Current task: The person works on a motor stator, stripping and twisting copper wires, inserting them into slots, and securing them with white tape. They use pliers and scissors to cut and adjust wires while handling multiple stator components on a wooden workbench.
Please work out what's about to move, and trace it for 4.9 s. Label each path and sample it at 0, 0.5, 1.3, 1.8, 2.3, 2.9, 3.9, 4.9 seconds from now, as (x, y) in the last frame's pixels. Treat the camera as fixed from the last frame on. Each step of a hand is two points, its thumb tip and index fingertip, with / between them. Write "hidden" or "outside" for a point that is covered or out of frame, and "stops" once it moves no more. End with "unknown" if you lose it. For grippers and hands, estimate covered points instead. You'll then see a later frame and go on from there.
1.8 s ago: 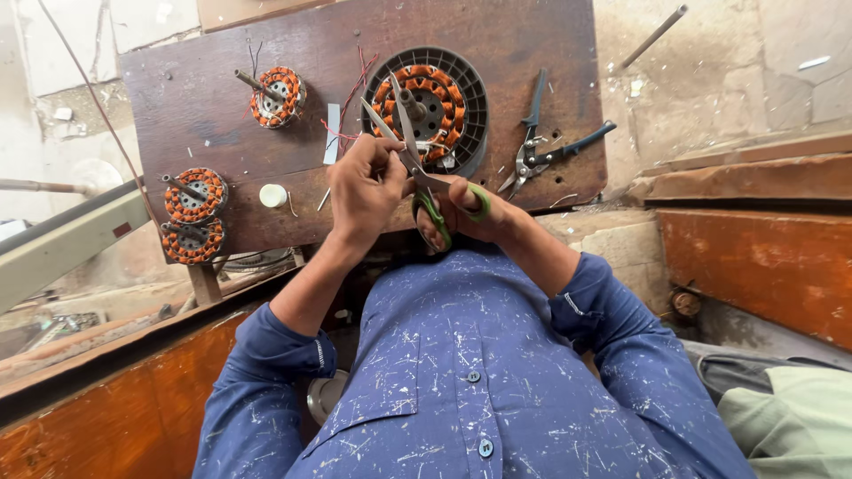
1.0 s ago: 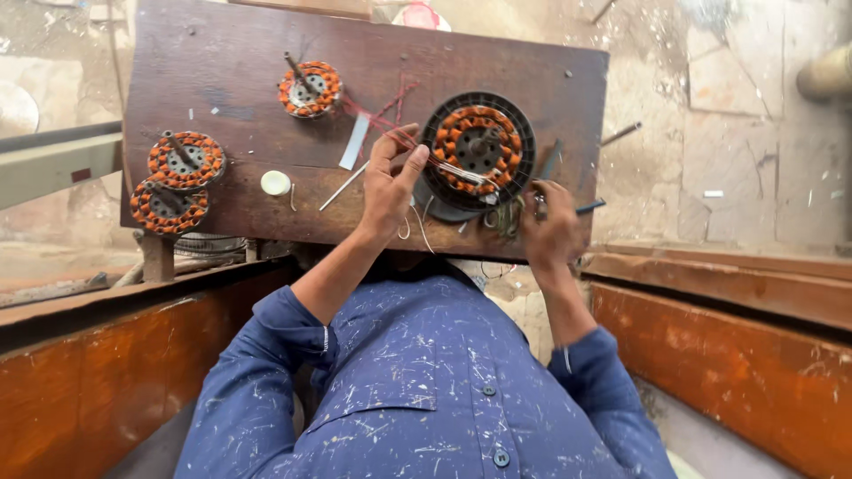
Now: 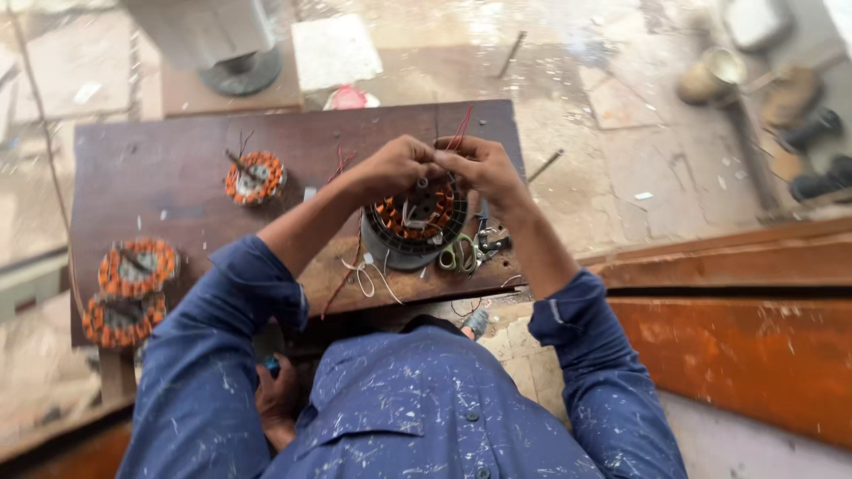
green-handled scissors: (457, 250) (457, 250) (457, 250) (408, 256) (439, 227) (399, 185) (414, 198) (391, 194)
copper-wound stator with shaft: (414, 206) (323, 215) (344, 225) (351, 215) (349, 212) (355, 206) (355, 212) (354, 215)
left hand: (442, 166)/(444, 178) (339, 253)/(345, 235) (341, 256)/(341, 258) (325, 180)/(333, 177) (342, 155)/(344, 152) (349, 149)/(356, 148) (349, 153)/(358, 150) (344, 163)/(350, 147)
right hand: (446, 154)/(438, 143) (364, 276)/(351, 266) (343, 181)/(358, 178) (409, 266)/(421, 230) (425, 266)/(431, 230) (395, 227)/(412, 169) (424, 216)/(390, 195) (386, 249)/(395, 199)

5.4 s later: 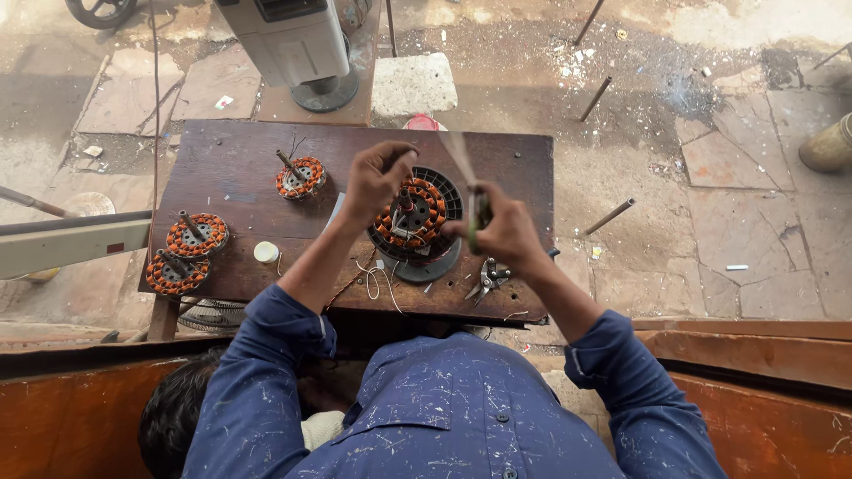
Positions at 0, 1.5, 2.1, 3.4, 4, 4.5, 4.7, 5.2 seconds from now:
green-handled scissors: (470, 189) (472, 261) (471, 255) (442, 263) stops
copper-wound stator with shaft: (410, 213) (409, 201) (409, 204) hidden (245, 172) (285, 189) stops
copper-wound stator with shaft: (197, 236) (197, 236) (197, 236) (197, 236) (197, 236) (197, 236) (204, 233) (232, 175)
left hand: (409, 161)/(414, 157) (435, 214)/(437, 203) (442, 217)/(443, 208) unknown
right hand: (450, 232)/(473, 196) (455, 308)/(469, 259) (455, 287)/(478, 244) (530, 326)/(516, 313) (530, 257)/(527, 243) (541, 260)/(539, 253) (541, 260)/(537, 251) (528, 268)/(526, 258)

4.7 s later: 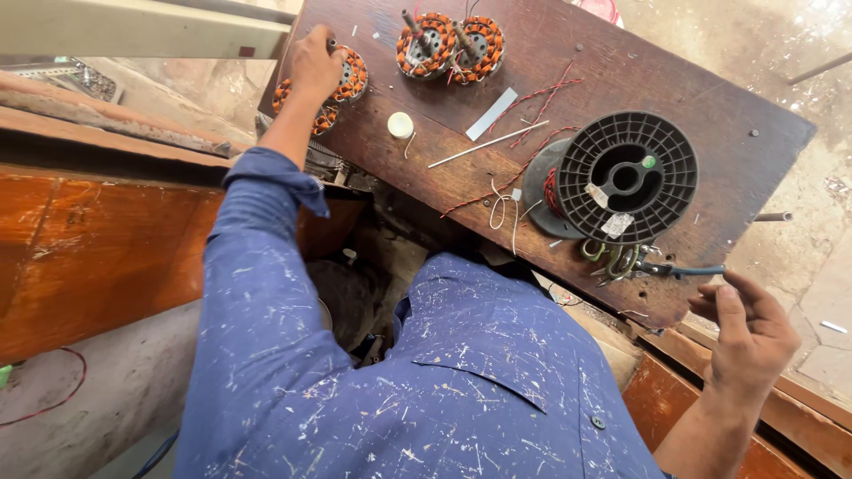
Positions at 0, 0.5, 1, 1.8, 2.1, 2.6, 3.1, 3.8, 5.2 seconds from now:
copper-wound stator with shaft: (343, 75) (428, 39) (616, 136) (696, 173) (657, 144) (718, 195) (705, 195) (713, 197) (709, 168)
left hand: (346, 47)/(331, 35) (362, 5)/(378, 8) (537, 60)/(546, 69) (615, 149)/(645, 121) (614, 202)/(623, 160) (642, 250)/(654, 226) (643, 269)/(646, 252) (623, 243)/(656, 184) (687, 236)/(699, 230)
right hand: (727, 288)/(727, 273) (702, 286)/(703, 271) (701, 304)/(708, 286) (627, 223)/(681, 190) (639, 204)/(642, 203) (653, 261)/(707, 229) (655, 242)/(690, 231) (684, 252)/(702, 236) (695, 252)/(705, 247)

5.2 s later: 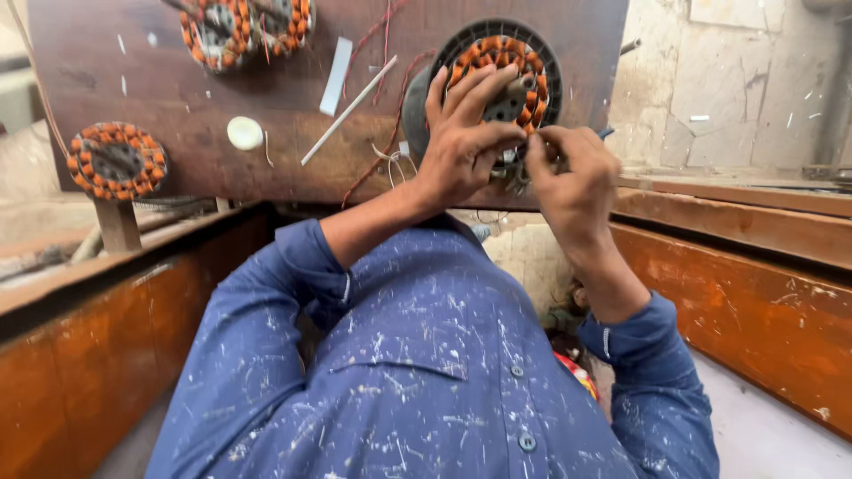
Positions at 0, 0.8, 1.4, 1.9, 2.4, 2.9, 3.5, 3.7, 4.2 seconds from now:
red lead wire: (373, 31) (385, 69) (467, 181) (366, 138) (436, 192) (501, 194) (552, 132) (550, 128) (535, 134)
left hand: (511, 157)/(518, 148) (413, 40)/(404, 32) (379, 122)/(375, 134) (310, 89)/(315, 96) (444, 399)/(461, 386) (493, 371)/(502, 384) (507, 164)/(508, 148) (511, 167)/(512, 151) (497, 165)/(512, 143)
right hand: (523, 170)/(528, 162) (579, 200)/(587, 191) (440, 205)/(451, 171) (388, 163)/(378, 180) (392, 110)/(410, 86) (470, 188)/(468, 173) (518, 162)/(547, 126) (515, 159)/(531, 138) (513, 164)/(516, 156)

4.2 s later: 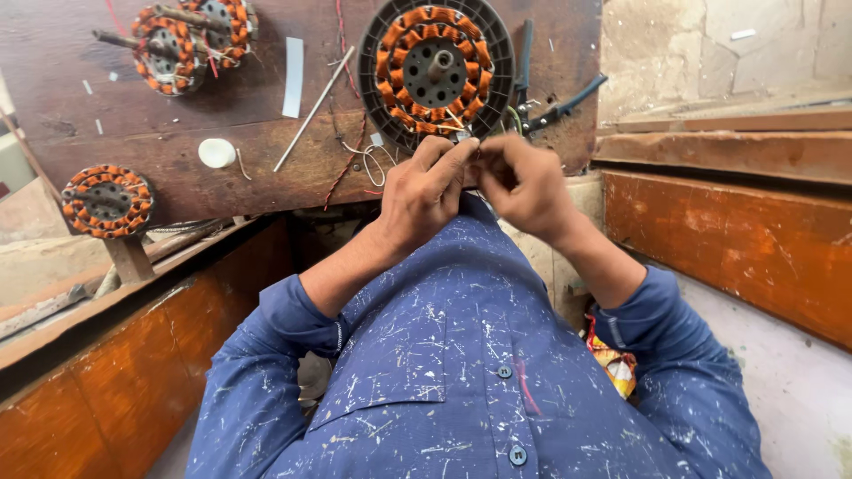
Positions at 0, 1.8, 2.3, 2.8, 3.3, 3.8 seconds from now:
left hand: (464, 160)/(475, 134) (452, 195)/(467, 159) (457, 150)/(461, 129) (453, 159)/(469, 138) (455, 147)/(463, 132) (452, 143)/(457, 131)
right hand: (482, 155)/(484, 145) (475, 151)/(462, 160) (470, 152)/(469, 140) (482, 154)/(483, 139) (475, 148)/(478, 139) (476, 141)/(475, 134)

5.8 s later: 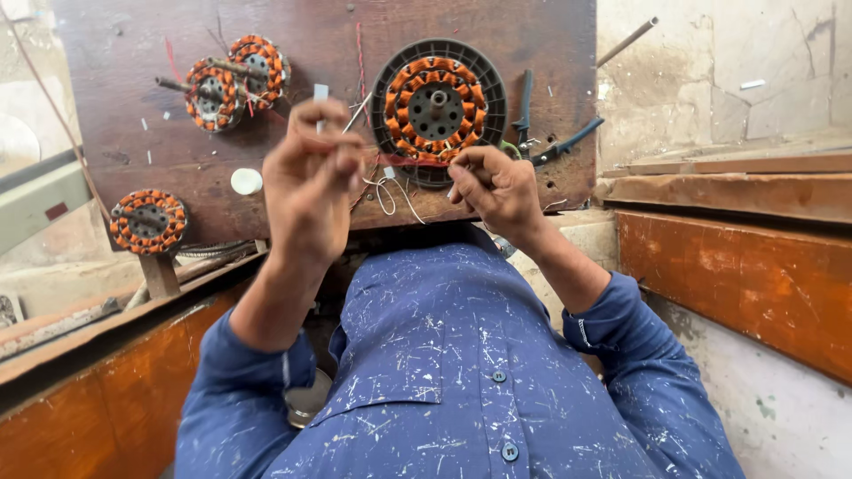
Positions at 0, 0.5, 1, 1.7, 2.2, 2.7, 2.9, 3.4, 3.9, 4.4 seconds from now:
red lead wire: (399, 161) (366, 124) (389, 105) (361, 120) (432, 151) stops
thin black lead wire: hidden hidden hidden hidden hidden hidden hidden (357, 102) (393, 191) (519, 295)
left hand: (349, 154)/(347, 150) (318, 124)/(322, 94) (325, 68)/(330, 88) (306, 107)/(319, 89) (446, 285)/(474, 236) (321, 165)/(318, 164) (361, 129)/(353, 131) (367, 81)/(360, 80) (398, 193)/(394, 188) (466, 457)/(466, 453)
right hand: (457, 168)/(454, 165) (462, 162)/(468, 148) (466, 136)/(464, 138) (459, 144)/(463, 137) (569, 102)/(560, 106) (491, 150)/(496, 143) (481, 179)/(485, 175) (488, 194)/(490, 191) (402, 215)/(397, 189) (426, 215)/(421, 202)

